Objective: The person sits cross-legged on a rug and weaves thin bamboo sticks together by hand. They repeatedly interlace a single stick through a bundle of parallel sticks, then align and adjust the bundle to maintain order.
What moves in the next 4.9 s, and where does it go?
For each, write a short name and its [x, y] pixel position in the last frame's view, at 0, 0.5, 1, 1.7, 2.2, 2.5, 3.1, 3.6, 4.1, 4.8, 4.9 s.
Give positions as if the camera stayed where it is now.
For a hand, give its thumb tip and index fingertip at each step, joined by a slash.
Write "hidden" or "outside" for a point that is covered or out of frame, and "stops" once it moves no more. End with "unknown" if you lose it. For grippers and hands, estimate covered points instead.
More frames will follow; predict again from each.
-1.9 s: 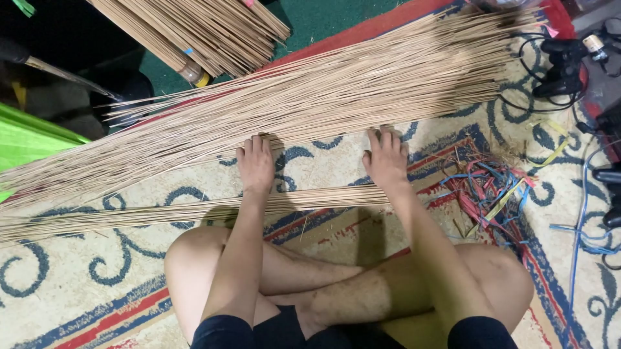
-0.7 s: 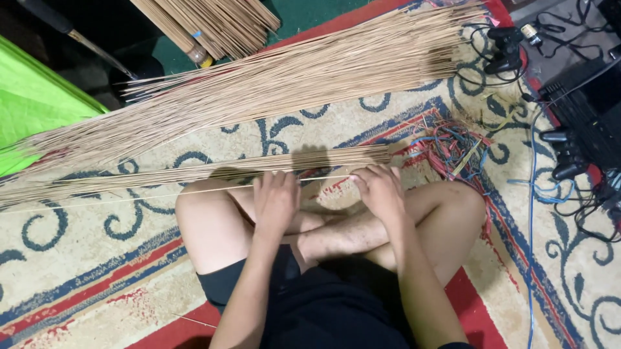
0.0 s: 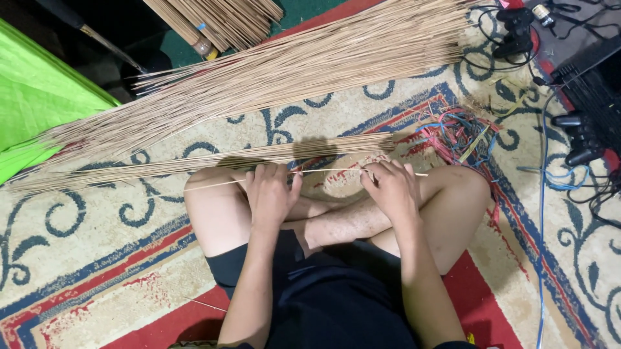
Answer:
thin bamboo stick: [209, 186] [222, 180] [256, 177] [270, 184] [263, 193] [290, 181] [278, 182] [291, 175] [370, 180] [404, 182] [394, 179]
left hand: [298, 177]/[284, 177] [310, 173]/[291, 172] [300, 167]/[286, 171] [291, 181]/[278, 183] [297, 188]/[286, 191] [288, 183]/[278, 184] [297, 182]/[285, 184] [292, 176]/[280, 178] [315, 183]/[305, 185] [312, 188]/[301, 192] [305, 186]/[296, 188]
right hand: [362, 175]/[365, 171] [351, 174]/[351, 171] [355, 169]/[357, 168] [352, 173]/[354, 173] [332, 179]/[338, 178] [340, 176]/[346, 175] [338, 176]/[346, 177] [358, 174]/[364, 173] [343, 185]/[347, 184] [350, 188]/[347, 186] [351, 187]/[347, 184]

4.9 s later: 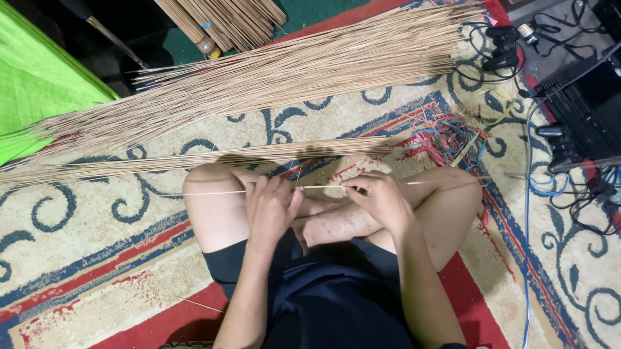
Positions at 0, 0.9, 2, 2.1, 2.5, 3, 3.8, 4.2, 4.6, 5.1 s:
thin bamboo stick: [388, 184] [317, 179] [209, 207] [194, 209] [192, 211] [256, 206] [361, 194] [377, 194] [385, 200] [360, 197]
left hand: [301, 189]/[291, 191] [258, 188]/[254, 193] [294, 197]/[289, 202] [275, 194]/[269, 196] [280, 197]/[270, 200] [295, 202]/[289, 206] [303, 202]/[293, 209] [302, 201]/[291, 211] [308, 202]/[297, 211] [292, 207]/[285, 212]
right hand: [345, 191]/[342, 188] [348, 182]/[346, 182] [333, 192]/[336, 189] [352, 186]/[353, 185] [359, 190]/[362, 189] [353, 198]/[352, 197] [354, 196]/[351, 195] [361, 198]/[358, 195] [349, 202]/[347, 200] [345, 202]/[339, 198]

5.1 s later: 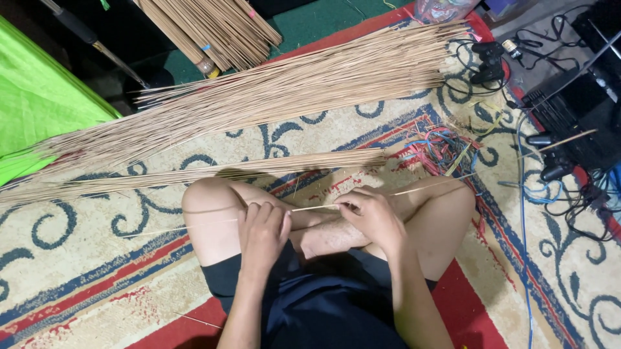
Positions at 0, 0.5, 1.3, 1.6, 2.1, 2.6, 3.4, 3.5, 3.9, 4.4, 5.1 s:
thin bamboo stick: [354, 202] [321, 199] [204, 218] [177, 228] [178, 195] [189, 177] hidden hidden hidden hidden hidden
left hand: [289, 212]/[282, 218] [262, 211]/[260, 210] [260, 209]/[258, 214] [296, 221]/[291, 223] [242, 194]/[240, 195] [238, 179]/[231, 177] [254, 187]/[255, 180] [251, 185]/[254, 181] [251, 184]/[253, 183] [263, 177]/[250, 163] [252, 172]/[246, 159]
right hand: [340, 207]/[335, 203] [345, 201]/[344, 199] [345, 203]/[345, 201] [323, 217]/[323, 215] [365, 177]/[362, 173] [373, 167]/[370, 168] [358, 187]/[355, 168] [360, 182]/[357, 168] [359, 179]/[357, 172] [351, 173]/[351, 154] [352, 164]/[359, 143]

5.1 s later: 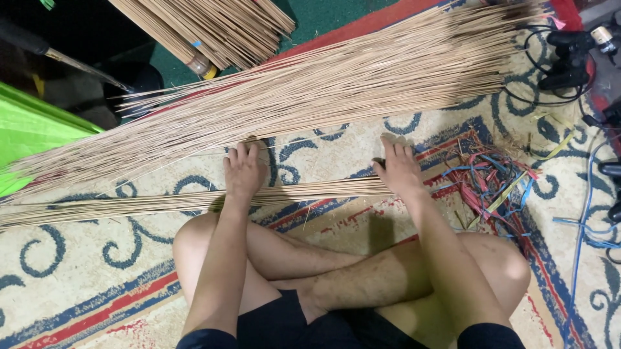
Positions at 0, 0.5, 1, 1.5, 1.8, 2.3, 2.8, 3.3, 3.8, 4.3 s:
thin bamboo stick: hidden [233, 160] [222, 201] [189, 240] [186, 250] [197, 251] [238, 249] [305, 246] [329, 246] [375, 261]
left hand: [261, 167]/[254, 152] [267, 162]/[259, 163] [282, 197]/[278, 197] [298, 229]/[294, 229] [290, 242]/[287, 243] [289, 246]/[285, 248] [298, 249]/[287, 250] [283, 246]/[271, 247] [285, 246]/[274, 256] [303, 255]/[297, 261]
right hand: [373, 165]/[383, 141] [386, 149]/[390, 145] [376, 184]/[379, 178] [371, 226]/[371, 219] [387, 234]/[386, 231] [379, 244]/[376, 242] [371, 249]/[370, 249] [377, 254]/[377, 254] [362, 250]/[365, 248] [344, 259]/[344, 250]

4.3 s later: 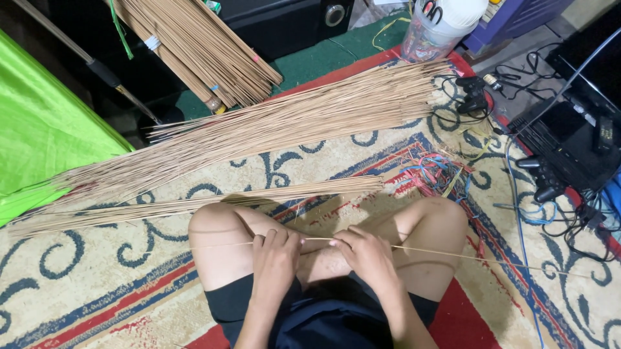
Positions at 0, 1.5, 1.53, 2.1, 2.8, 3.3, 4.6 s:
thin bamboo stick: [359, 241] [398, 239] [397, 237] [321, 235] [284, 235] [228, 255] [203, 256]
left hand: [299, 241]/[294, 247] [304, 242]/[293, 249] [302, 240]/[292, 248] [286, 236]/[280, 244] [259, 240]/[251, 250] [269, 242]/[263, 252] [287, 245]/[280, 251]
right hand: [333, 243]/[333, 238] [337, 241]/[338, 243] [338, 240]/[339, 241] [339, 235]/[337, 235] [369, 229]/[365, 229] [372, 227]/[366, 226] [361, 233]/[350, 230]

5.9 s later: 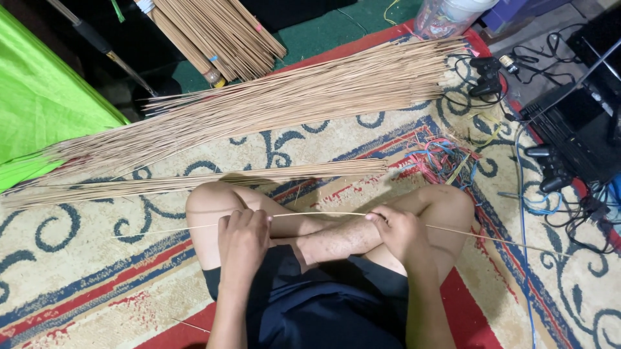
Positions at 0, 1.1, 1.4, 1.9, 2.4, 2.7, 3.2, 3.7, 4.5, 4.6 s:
thin bamboo stick: [340, 213] [428, 245] [413, 241] [376, 225] [272, 230] [251, 224] [216, 222] [209, 183] hidden hidden
left hand: [269, 218]/[264, 220] [297, 229]/[284, 230] [286, 226]/[274, 230] [295, 235]/[285, 235] [284, 231]/[274, 235] [245, 225]/[235, 233] [274, 216]/[261, 220] [256, 178]/[249, 180] [261, 195]/[257, 182] [260, 192]/[258, 184]
right hand: [368, 217]/[369, 219] [350, 230]/[350, 233] [362, 231]/[364, 236] [346, 228]/[348, 228] [340, 228]/[335, 227] [371, 218]/[370, 217] [369, 206]/[360, 204] [379, 173]/[374, 173] [363, 193]/[359, 172] [363, 195]/[362, 175]

